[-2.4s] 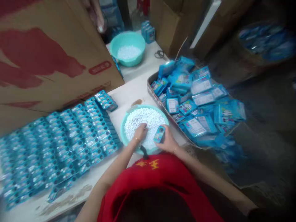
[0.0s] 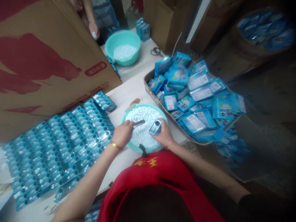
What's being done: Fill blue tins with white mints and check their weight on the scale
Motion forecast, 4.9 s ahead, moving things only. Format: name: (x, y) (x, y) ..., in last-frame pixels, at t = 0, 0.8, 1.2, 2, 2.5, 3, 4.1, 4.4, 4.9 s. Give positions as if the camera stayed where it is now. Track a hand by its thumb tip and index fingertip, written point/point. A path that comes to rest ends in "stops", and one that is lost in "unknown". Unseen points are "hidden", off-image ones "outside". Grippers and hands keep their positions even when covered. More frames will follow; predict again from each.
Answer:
metal scoop: (138, 123) (140, 132) (147, 127) (141, 126) (148, 128) (150, 117) (126, 123) (141, 134) (139, 131)
blue mint box: (155, 127) (153, 129) (151, 130) (155, 128) (149, 128) (147, 125) (112, 110) stops
blue mint box: hidden hidden hidden hidden hidden hidden (184, 105) (165, 147) (162, 128)
left hand: (133, 129)/(134, 129) (137, 134)/(139, 131) (139, 132)/(141, 132) (137, 129)/(138, 125) (137, 133)/(142, 129) (146, 125)/(144, 123) (120, 127)/(121, 126) (141, 137)/(142, 137) (135, 134)/(135, 132)
right hand: (151, 132)/(157, 119) (150, 135)/(155, 121) (149, 134)/(153, 121) (151, 134)/(157, 120) (147, 133)/(151, 119) (145, 129)/(151, 112) (179, 111)/(187, 98) (167, 143)/(164, 134) (163, 133)/(164, 125)

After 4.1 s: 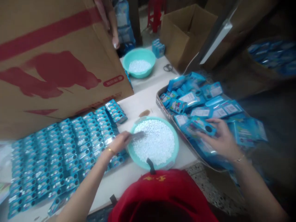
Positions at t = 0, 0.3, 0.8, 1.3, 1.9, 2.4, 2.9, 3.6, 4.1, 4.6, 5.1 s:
metal scoop: (137, 135) (150, 148) (151, 147) (157, 147) (152, 141) (152, 145) (155, 140) (153, 145) (161, 147) (157, 146) (153, 145)
blue mint box: (203, 126) (182, 172) (177, 147) (162, 144) (175, 139) (166, 140) (166, 142) (173, 138) (162, 142) (171, 139) (166, 140)
left hand: (130, 139)/(131, 138) (150, 151)/(151, 151) (147, 150)/(147, 147) (152, 151)/(152, 152) (153, 143)/(154, 142) (147, 149)/(149, 145) (147, 145)/(147, 144) (149, 147)/(149, 145) (155, 151)/(157, 153) (152, 147)/(153, 147) (150, 151)/(150, 148)
right hand: (198, 133)/(207, 120) (184, 168)/(179, 155) (178, 153)/(179, 144) (167, 149)/(163, 141) (176, 145)/(178, 137) (171, 146)/(169, 138) (170, 146)/(168, 139) (175, 143)/(175, 135) (168, 148)/(164, 140) (174, 145)/(174, 137) (171, 146)/(169, 138)

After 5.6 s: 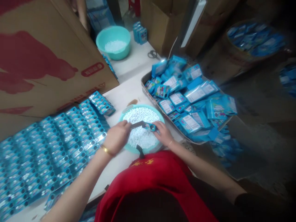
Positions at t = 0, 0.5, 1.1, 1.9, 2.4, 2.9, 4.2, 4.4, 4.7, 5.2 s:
metal scoop: (136, 125) (140, 133) (138, 129) (123, 112) (106, 111) (113, 110) (145, 125) (138, 127) stops
blue mint box: (149, 126) (155, 122) (146, 127) (126, 116) (109, 116) stops
blue mint box: (189, 124) (189, 124) (189, 124) (189, 124) (189, 124) hidden hidden (147, 130) (153, 132) (163, 126)
left hand: (129, 130)/(129, 131) (140, 135)/(140, 133) (134, 133)/(135, 133) (124, 120)/(121, 118) (109, 115)/(105, 116) (116, 117)/(111, 113) (150, 141)/(143, 123) (147, 136)/(140, 129) (132, 133)/(130, 130) (139, 127)/(139, 127)
right hand: (154, 130)/(151, 124) (157, 127)/(158, 120) (151, 130)/(147, 123) (194, 112)/(188, 108) (192, 114)/(190, 116) (169, 116)/(169, 116) unknown

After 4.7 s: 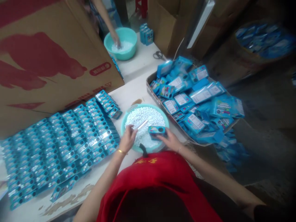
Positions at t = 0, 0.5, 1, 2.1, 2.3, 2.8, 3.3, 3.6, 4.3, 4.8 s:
metal scoop: (141, 126) (142, 125) (142, 127) (143, 129) (142, 130) (148, 126) (146, 128) (145, 129) (146, 123) (150, 128)
blue mint box: (157, 131) (167, 125) (161, 123) (162, 120) (161, 120) (153, 126) (159, 122) (161, 121) (157, 125) (160, 120)
left hand: (136, 131)/(135, 128) (143, 126)/(143, 125) (139, 130)/(140, 126) (144, 131)/(144, 128) (138, 131)/(140, 128) (143, 129)/(144, 132) (144, 131)/(146, 130) (141, 131)/(142, 128) (138, 128)/(139, 127) (149, 130)/(150, 127)
right hand: (159, 136)/(159, 129) (167, 127)/(170, 121) (162, 128)/(162, 121) (164, 126)/(167, 119) (163, 126)/(165, 119) (159, 130)/(155, 123) (162, 128)/(163, 121) (163, 126)/(165, 119) (161, 128)/(158, 122) (163, 125)/(165, 118)

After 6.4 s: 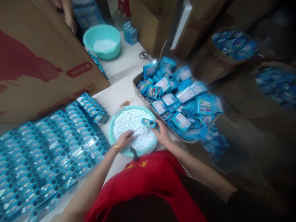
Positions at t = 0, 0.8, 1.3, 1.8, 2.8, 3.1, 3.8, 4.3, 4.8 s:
metal scoop: (136, 134) (136, 129) (110, 118) (101, 120) (133, 129) (135, 128) (134, 137) stops
blue mint box: (148, 123) (142, 132) (118, 120) (102, 124) (106, 125) stops
blue mint box: (182, 121) (182, 121) (178, 119) (171, 122) (161, 149) (154, 144) (149, 132) (144, 134) (149, 129)
left hand: (134, 136)/(135, 133) (133, 138)/(133, 127) (114, 126)/(109, 120) (105, 126)/(100, 126) (133, 132)/(134, 130) (137, 129)/(137, 127) (129, 141)/(130, 138) (125, 142)/(128, 142) (133, 140)/(134, 139)
right hand: (151, 128)/(153, 121) (146, 134)/(144, 127) (172, 124)/(182, 109) (176, 121)/(174, 109) (168, 147)/(161, 141) (160, 147)/(155, 137) (153, 136)/(151, 129) (149, 138)/(147, 132) (150, 134)/(155, 126)

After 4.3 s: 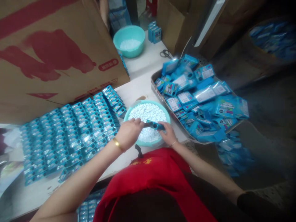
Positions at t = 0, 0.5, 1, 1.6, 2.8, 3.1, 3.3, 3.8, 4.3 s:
metal scoop: (148, 125) (145, 127) (143, 126) (149, 122) (148, 124) (149, 120) (137, 123) (149, 126) (151, 120)
blue mint box: (155, 125) (161, 121) (161, 116) (158, 120) (156, 119) (156, 120) (157, 117) (159, 111) (154, 119)
left hand: (138, 127)/(140, 128) (144, 131)/(145, 130) (140, 130)/(140, 126) (144, 128)/(145, 128) (144, 128)/(145, 127) (141, 124)/(142, 126) (134, 126)/(136, 126) (147, 128)/(147, 125) (144, 125)/(146, 127)
right hand: (160, 130)/(158, 124) (161, 126)/(167, 119) (164, 121)/(165, 114) (165, 123)/(160, 117) (163, 123)/(158, 117) (162, 123)/(157, 117) (162, 120)/(159, 114) (162, 116)/(162, 110) (161, 122)/(156, 117)

